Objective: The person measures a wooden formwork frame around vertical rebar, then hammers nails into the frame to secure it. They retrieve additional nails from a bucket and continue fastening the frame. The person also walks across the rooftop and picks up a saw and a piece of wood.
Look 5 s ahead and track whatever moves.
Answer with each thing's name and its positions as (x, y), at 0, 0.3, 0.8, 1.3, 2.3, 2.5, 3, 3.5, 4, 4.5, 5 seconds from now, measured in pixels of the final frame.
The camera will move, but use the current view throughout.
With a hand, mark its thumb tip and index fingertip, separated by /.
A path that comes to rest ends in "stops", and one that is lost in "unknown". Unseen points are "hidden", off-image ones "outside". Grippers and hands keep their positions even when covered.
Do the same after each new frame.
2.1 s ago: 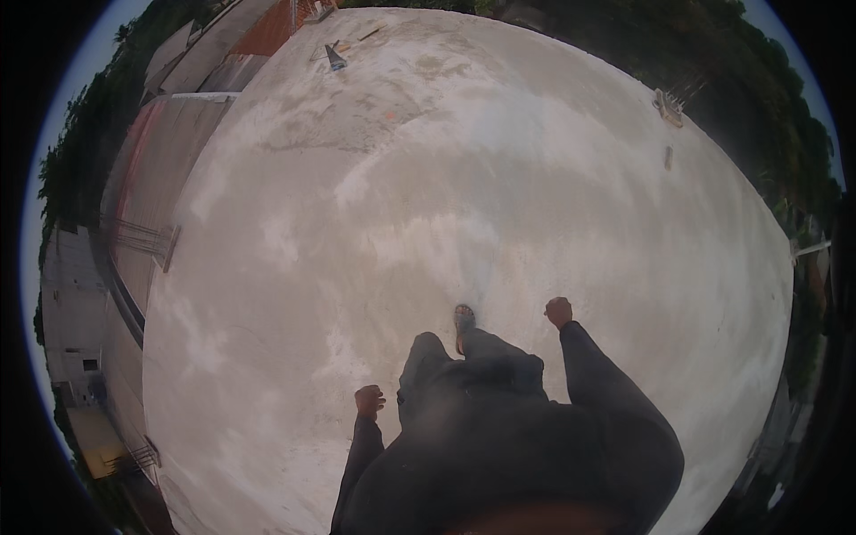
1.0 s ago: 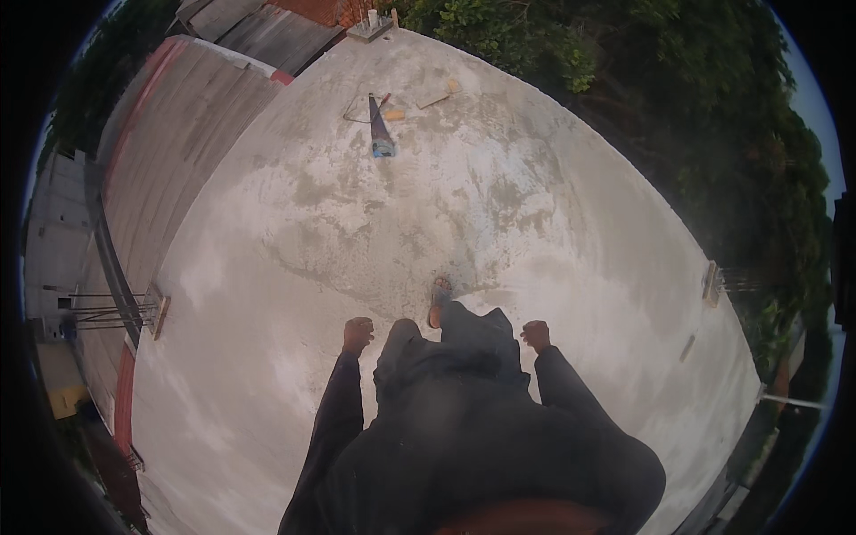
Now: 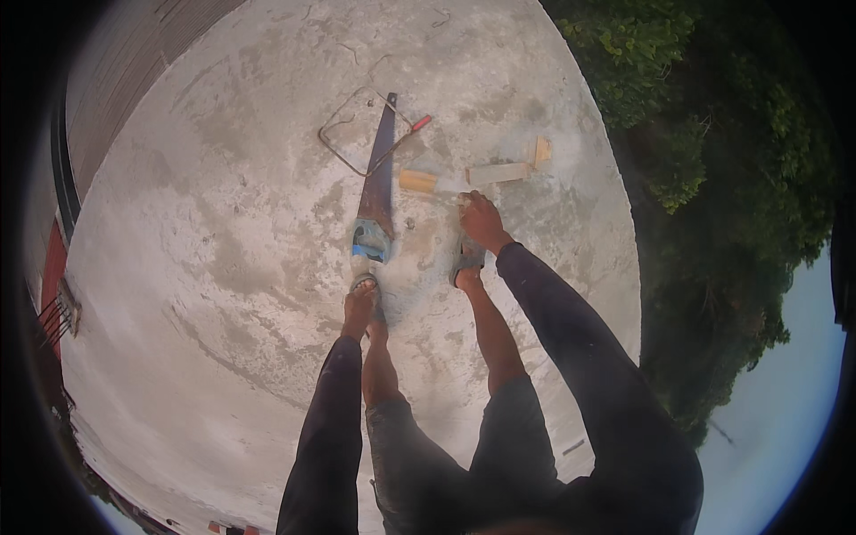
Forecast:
hand saw with blue handle: (377, 191) (377, 191) (379, 204) (433, 237) (592, 297) (590, 312) (554, 382) (418, 485) (414, 507) (483, 510) (507, 500)
thin metal tool with red handle: (408, 134) (408, 134) (412, 140) (474, 252) (577, 333) (573, 352) (511, 412) (399, 457) (446, 487) (476, 503) (500, 506)
short yellowish wood block: (417, 181) (417, 181) (417, 181) (417, 181) (417, 181) (417, 181) (487, 203) (543, 294) hidden hidden hidden
long pale wood piece: (496, 173) (496, 173) (496, 173) (496, 173) (496, 173) (496, 173) (506, 188) (570, 288) (531, 395) (602, 462) (596, 472)
left hand: (371, 295)/(371, 284) (370, 262)/(366, 264) (370, 269)/(367, 267) (394, 344)/(390, 342) (444, 233)/(442, 200) (425, 210)/(425, 178) (501, 197)/(491, 195) (562, 304)/(552, 297) (532, 408)/(529, 397) (604, 468)/(600, 460) (593, 477)/(593, 469)
right hand: (463, 212)/(461, 197) (433, 134)/(423, 121) (432, 143)/(426, 133) (476, 266)/(475, 264) (563, 339)/(557, 340) (558, 357)/(554, 359) (505, 417)/(501, 420) (386, 479)/(379, 481) (398, 507)/(388, 505) (472, 507)/(464, 507) (506, 503)/(496, 503)

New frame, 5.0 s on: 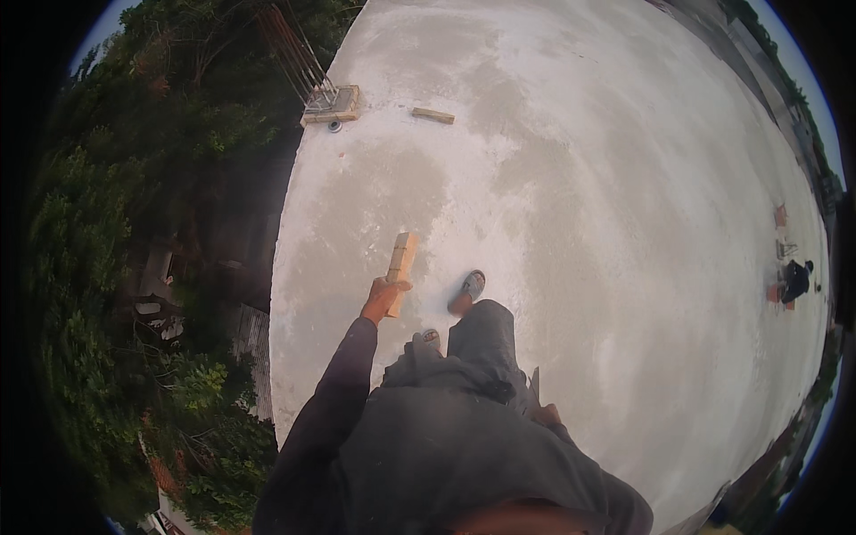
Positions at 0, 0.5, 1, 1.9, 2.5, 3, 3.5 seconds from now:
hand saw with blue handle: (534, 392) (561, 253) (558, 215) (551, 219) (603, 190) (636, 170) (665, 161)
thin metal tool with red handle: (554, 379) (560, 297) (559, 213) hidden hidden (641, 170) (671, 167)
long pale wood piece: (399, 273) (392, 187) (431, 92) (432, 86) (512, 58) (594, 69) (655, 72)
weathered wood batten: (433, 115) (433, 115) (433, 115) (439, 85) (521, 61) (597, 70) (659, 75)
left hand: (407, 286)/(399, 283) (402, 188)/(390, 197) (426, 90)/(424, 86) (432, 85)/(430, 81) (516, 55)/(515, 63) (601, 68)/(591, 71) (662, 73)/(656, 77)
right hand: (533, 410)/(541, 413) (562, 266)/(568, 272) (557, 217)/(566, 227) (541, 219)/(546, 230) (561, 183)/(561, 198) (633, 168)/(633, 177) (668, 161)/(666, 169)

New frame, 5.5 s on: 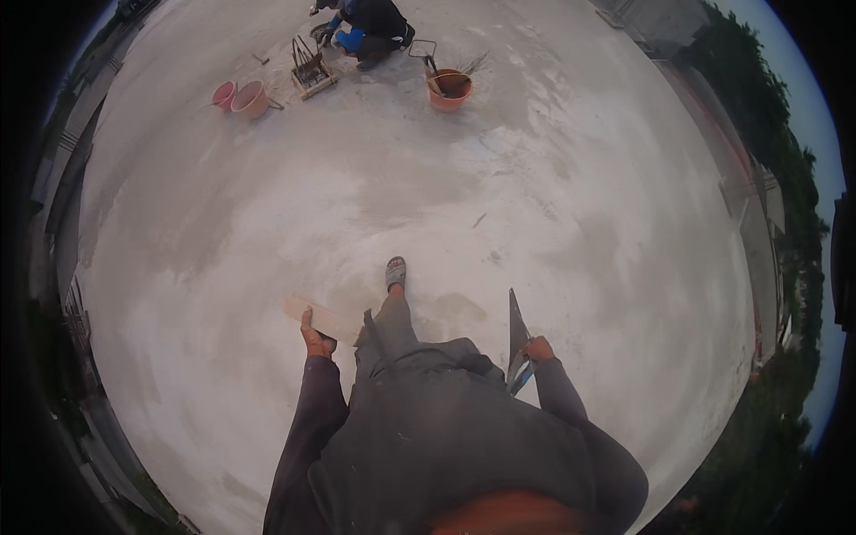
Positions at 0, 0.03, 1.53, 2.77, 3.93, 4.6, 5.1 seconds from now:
hand saw with blue handle: (518, 344) (517, 336) (592, 118) (564, 22) outside outside outside
thin metal tool with red handle: (526, 332) (528, 326) (602, 110) hidden outside hidden hidden
long pale wood piece: (318, 317) (318, 303) (448, 74) (456, 23) outside outside outside
weathered wood batten: hidden hidden (451, 77) (462, 25) hidden outside hidden
orange bucket with wire and nails: (449, 90) (449, 90) (449, 90) (470, 42) outside outside outside
left hand: (307, 316)/(317, 310) (307, 297)/(318, 293) (434, 71)/(437, 72) (453, 16)/(453, 30) outside outside outside
right hand: (520, 353)/(528, 351) (519, 346)/(526, 344) (603, 110)/(608, 117) (566, 20)/(568, 23) outside outside outside

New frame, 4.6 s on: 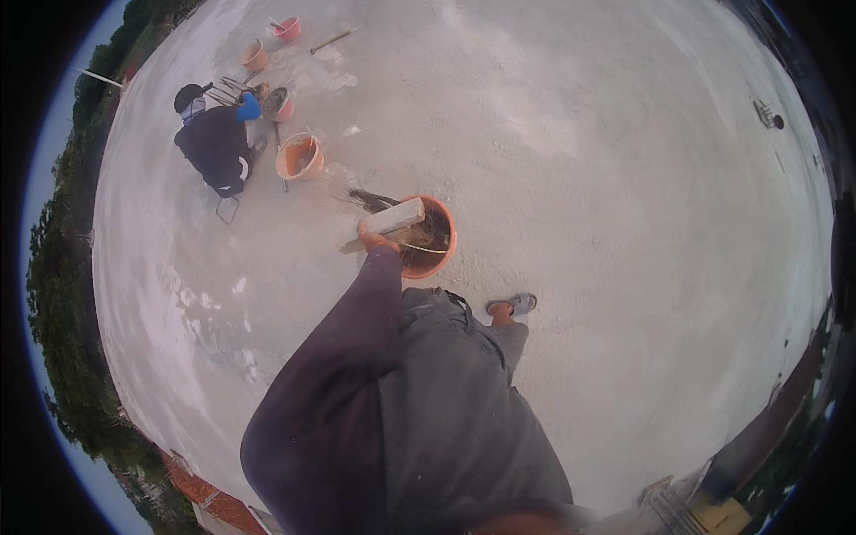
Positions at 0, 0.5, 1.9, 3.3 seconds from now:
hand saw with blue handle: (556, 414) (688, 355) (773, 276) (806, 248)
thin metal tool with red handle: hidden hidden (775, 276) (807, 251)
long pale wood piece: (392, 218) (529, 207) (752, 152) (800, 169)
weathered wood batten: (395, 226) hidden (752, 156) (800, 172)
orange bucket with wire and nails: (419, 237) (557, 230) (752, 172) (800, 181)
left hand: (359, 218)/(375, 209) (522, 191)/(519, 191) (755, 148)/(747, 150) (803, 168)/(798, 169)
right hand: (492, 440)/(498, 443) (685, 360)/(683, 366) (775, 275)/(774, 282) (808, 248)/(806, 254)

